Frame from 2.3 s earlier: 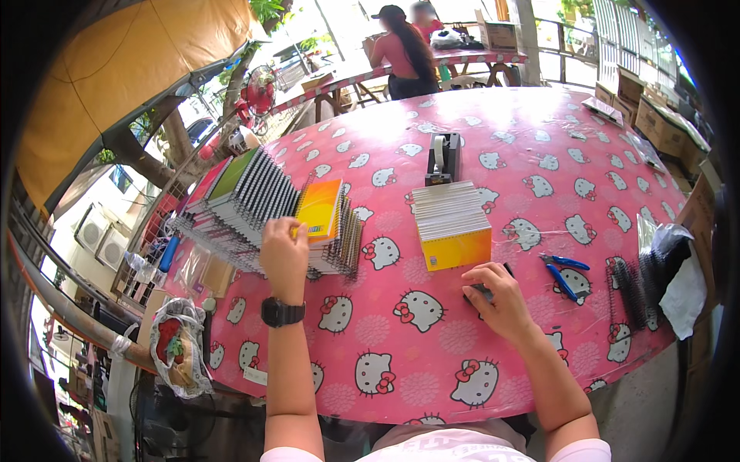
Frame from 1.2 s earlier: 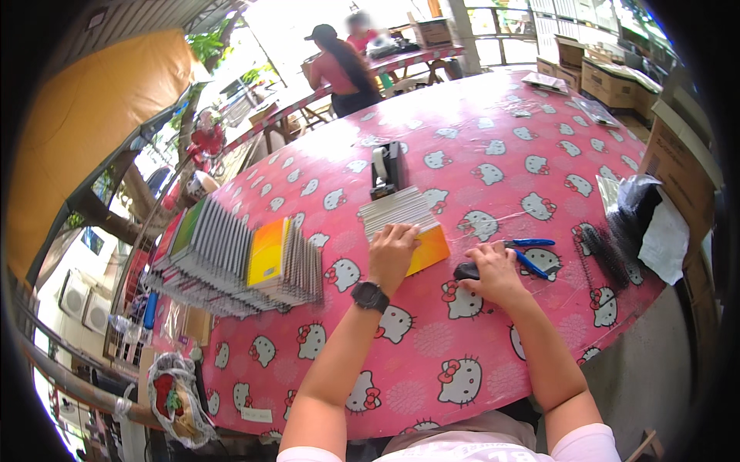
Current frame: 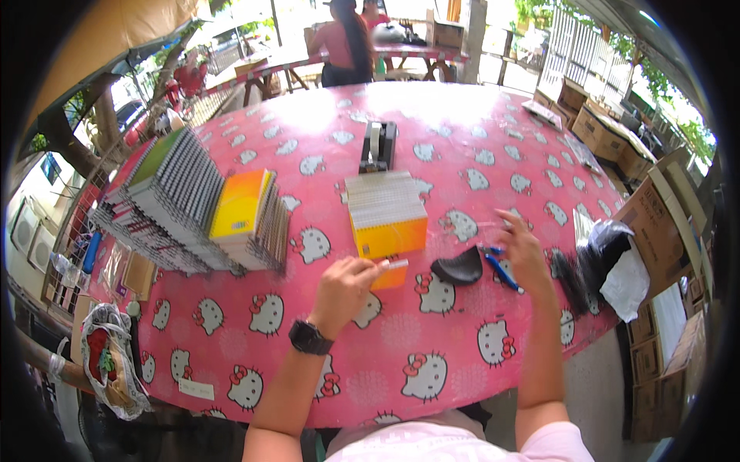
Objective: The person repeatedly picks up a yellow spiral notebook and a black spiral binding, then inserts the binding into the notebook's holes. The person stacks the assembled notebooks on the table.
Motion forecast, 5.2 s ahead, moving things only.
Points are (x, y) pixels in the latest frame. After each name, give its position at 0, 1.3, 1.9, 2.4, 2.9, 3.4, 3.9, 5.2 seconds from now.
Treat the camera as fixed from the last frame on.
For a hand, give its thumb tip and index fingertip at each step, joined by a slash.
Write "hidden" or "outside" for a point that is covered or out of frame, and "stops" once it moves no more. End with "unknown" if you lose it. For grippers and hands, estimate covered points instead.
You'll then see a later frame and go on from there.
yellow spiral notebook: (379, 277) (383, 291) (366, 296) (368, 294) (387, 302) (391, 305) (391, 302) (399, 297)
black rubber pad: (458, 267) (458, 267) (458, 267) (459, 271) (430, 298) (436, 294) (427, 293) (414, 284)
black spiral binding coil: (499, 237) (437, 284) (440, 296) (451, 318) (452, 326) (438, 327) (436, 320) (414, 304)
left hand: (372, 275)/(386, 264) (380, 289)/(390, 279) (415, 304)/(413, 289) (419, 304)/(413, 294) (401, 306)/(390, 294) (404, 312)/(393, 303) (402, 308)/(397, 291) (395, 299)/(381, 277)
right hand: (504, 238)/(497, 216) (440, 288)/(422, 280) (431, 294)/(417, 273) (454, 292)/(471, 252) (447, 302)/(419, 288) (463, 309)/(432, 297) (452, 304)/(423, 295) (441, 279)/(423, 276)

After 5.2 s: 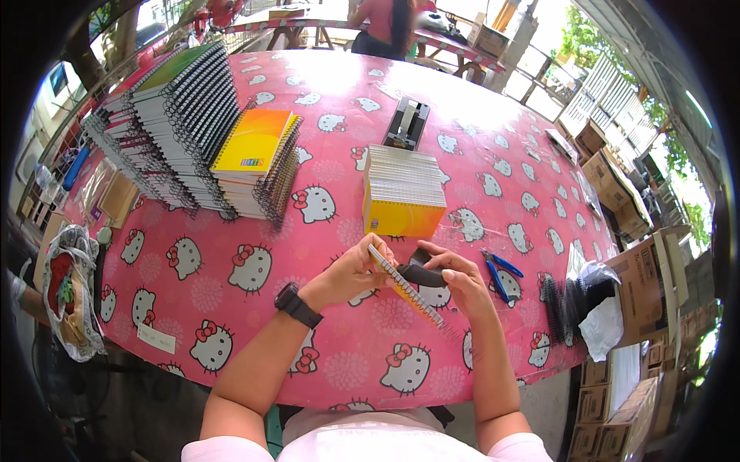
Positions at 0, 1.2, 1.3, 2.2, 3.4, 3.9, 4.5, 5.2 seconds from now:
yellow spiral notebook: (399, 281) (405, 288) (409, 279) (405, 247) (403, 257) (404, 260) (245, 140) (252, 134)
black rubber pad: (422, 271) (453, 271) (454, 271) (464, 263) (464, 263) (464, 263) (439, 269) (487, 262)
black spiral binding coil: (412, 292) (419, 277) (429, 268) (421, 240) (417, 245) (420, 243) (270, 132) (276, 138)
left hand: (393, 282)/(384, 256) (394, 253)/(393, 244) (396, 230)/(397, 222) (400, 203)/(398, 200) (400, 211)/(392, 209) (400, 209)/(395, 207) (273, 72)/(285, 74) (401, 172)/(405, 139)
right hand: (447, 273)/(427, 265) (424, 267)/(437, 232) (407, 245)/(416, 216) (409, 205)/(413, 199) (403, 209)/(406, 212) (406, 207)/(407, 207) (430, 290)/(440, 261) (453, 287)/(473, 249)

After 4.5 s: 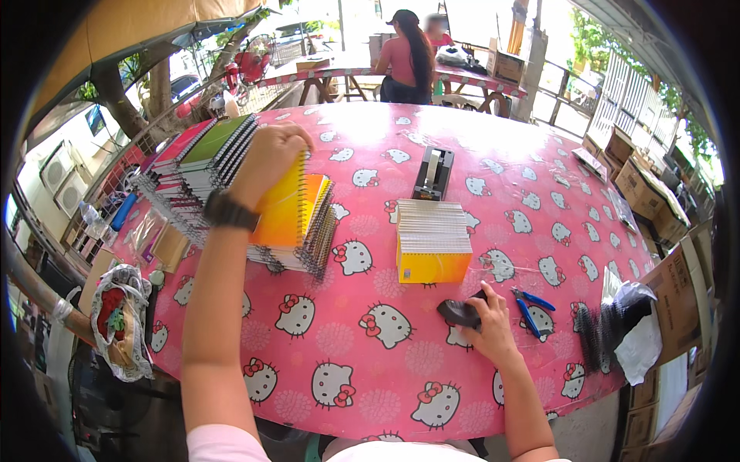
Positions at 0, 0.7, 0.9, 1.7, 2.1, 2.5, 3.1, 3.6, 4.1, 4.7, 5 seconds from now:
yellow spiral notebook: (434, 267) (434, 267) (436, 264) (404, 298) (407, 302) (409, 302) (399, 306) (398, 306) (415, 319) (413, 314) (422, 319)
black rubber pad: (461, 312) (499, 303) (495, 296) (495, 296) (495, 296) (495, 296) (495, 296) (482, 299) (467, 313) stops
black spiral binding coil: hidden hidden hidden (581, 312) (467, 296) (470, 300) (463, 327) (462, 333) (472, 346) (460, 337) (460, 339)
left hand: (298, 144)/(310, 143) (425, 224)/(425, 192) (450, 262)/(453, 246) (418, 295)/(430, 290) (423, 298)/(436, 292) (420, 305)/(436, 300) (438, 320)/(437, 306) (439, 323)/(432, 313) (426, 330)/(425, 319) (407, 308)/(395, 270) (403, 309)/(401, 288)
right hand: (461, 330)/(470, 302) (483, 325)/(501, 288) (518, 302)/(532, 283) (586, 297)/(587, 286) (461, 298)/(457, 288) (459, 304)/(459, 293) (454, 313)/(458, 289) (470, 316)/(486, 289) (457, 321)/(451, 313) (457, 320)/(443, 311) (462, 318)/(446, 309)

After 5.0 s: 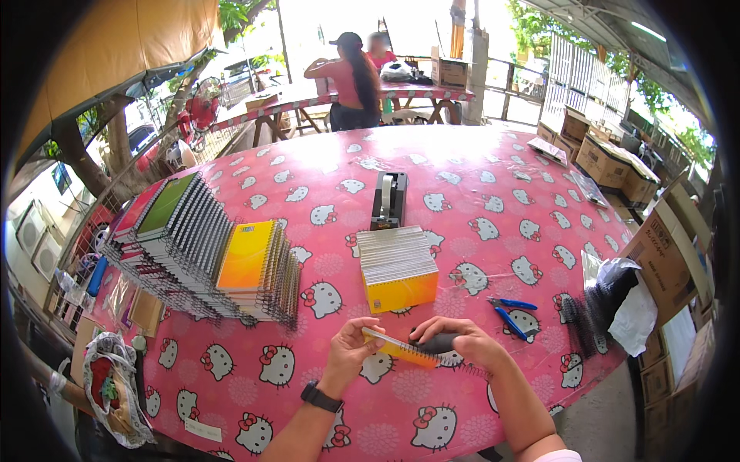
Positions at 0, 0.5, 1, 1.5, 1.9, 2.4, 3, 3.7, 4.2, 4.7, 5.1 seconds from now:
yellow spiral notebook: (401, 350) (411, 355) (414, 362) (419, 361) (428, 367) (431, 371) (434, 379) (249, 253) stops
yellow spiral notebook: (402, 293) (402, 293) (402, 293) (402, 293) (402, 293) (402, 293) (402, 293) (402, 293) (402, 293) (406, 284) (403, 339)
black rubber pad: (437, 343) (436, 344) (430, 342) (451, 321) (462, 318) (462, 318) (462, 318) (452, 313) (479, 303) (481, 309) (481, 309)
black spiral binding coil: (445, 360) (441, 362) (433, 362) (430, 351) (445, 354) (449, 360) (451, 364) (270, 257) stops
left hand: (382, 342)/(376, 322) (384, 343)/(384, 331) (383, 343)/(388, 324) (385, 343)/(391, 329) (411, 345)/(413, 334) (415, 353)/(415, 346) (424, 346)/(417, 334) (244, 277)/(224, 262) (286, 280)/(274, 255) (400, 275)/(402, 263) (393, 333)/(403, 321)
right hand: (441, 342)/(424, 336) (436, 345)/(420, 337) (437, 345)/(419, 334) (439, 333)/(447, 307) (422, 348)/(425, 334) (418, 358)/(431, 343) (429, 348)/(427, 341) (459, 333)/(457, 308) (475, 305)/(484, 290) (518, 300)/(521, 295) (561, 316)/(568, 313)

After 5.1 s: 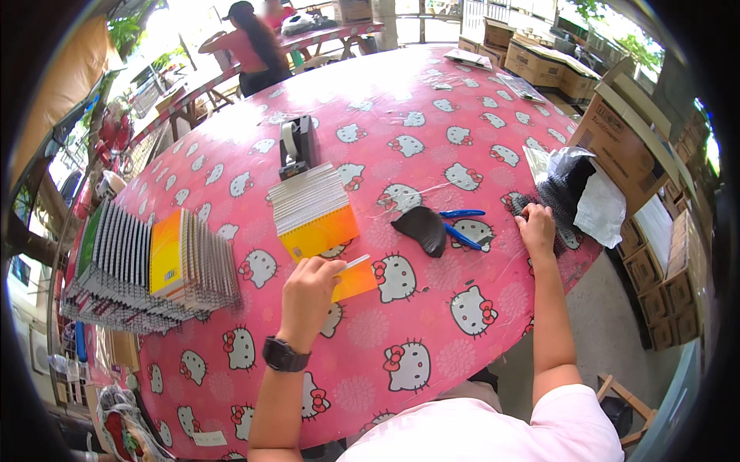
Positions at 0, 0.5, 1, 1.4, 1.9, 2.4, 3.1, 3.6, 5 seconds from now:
yellow spiral notebook: (343, 283) (334, 287) (335, 288) (333, 290) (334, 295) (336, 295) (343, 298) (336, 305) (335, 301)
black rubber pad: (422, 229) (422, 229) (422, 229) (422, 229) (422, 229) (422, 229) (422, 229) (407, 226) (399, 252)
black spiral binding coil: (523, 211) (488, 199) (371, 258) (389, 259) (389, 275) (388, 282) (389, 287) (405, 295) (402, 294)
left hand: (333, 280)/(338, 265) (334, 286)/(345, 265) (338, 287)/(345, 270) (340, 284)/(343, 276) (343, 289)/(344, 283) (344, 291)/(343, 285) (351, 293)/(345, 285) (369, 299)/(362, 291) (363, 300)/(360, 290)
right hand: (518, 218)/(525, 213) (486, 188)/(481, 180) (365, 254)/(356, 236) (382, 271)/(368, 259) (380, 278)/(370, 274) (381, 278)/(373, 278) (372, 284)/(373, 280) (393, 247)/(401, 221) (409, 277)/(395, 242)

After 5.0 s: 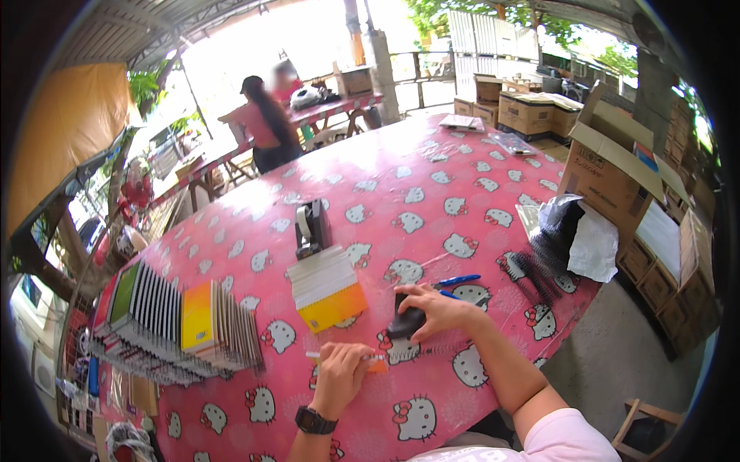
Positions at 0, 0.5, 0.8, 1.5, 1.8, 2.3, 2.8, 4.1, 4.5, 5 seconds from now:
yellow spiral notebook: (347, 363) (351, 363) (355, 365) (352, 367) (354, 365) (359, 362) (369, 352) (385, 344) (385, 356) (383, 359)
black rubber pad: (406, 319) (391, 321) (391, 318) (389, 352) (382, 348) (375, 343) (378, 336) (392, 310) stops
black spiral binding coil: (407, 355) (415, 368) (418, 373) (414, 368) (411, 366) (408, 359) (401, 354) (406, 335) (398, 344) (398, 348)
left hand: (373, 362)/(370, 353) (380, 365)/(377, 359) (380, 370)/(375, 357) (361, 365)/(355, 360) (363, 364)/(353, 350) (362, 360)/(339, 329) (347, 350)/(342, 337) (363, 330)/(364, 324) (358, 333)/(358, 329) (365, 339)/(361, 336)
right hand: (415, 340)/(401, 311) (387, 344)/(397, 307) (383, 337)/(395, 305) (388, 351)/(380, 346) (383, 344)/(377, 345) (377, 340)/(374, 339) (384, 326)/(378, 333) (381, 337)/(377, 319) (371, 335)/(370, 321) (367, 337)/(374, 330)

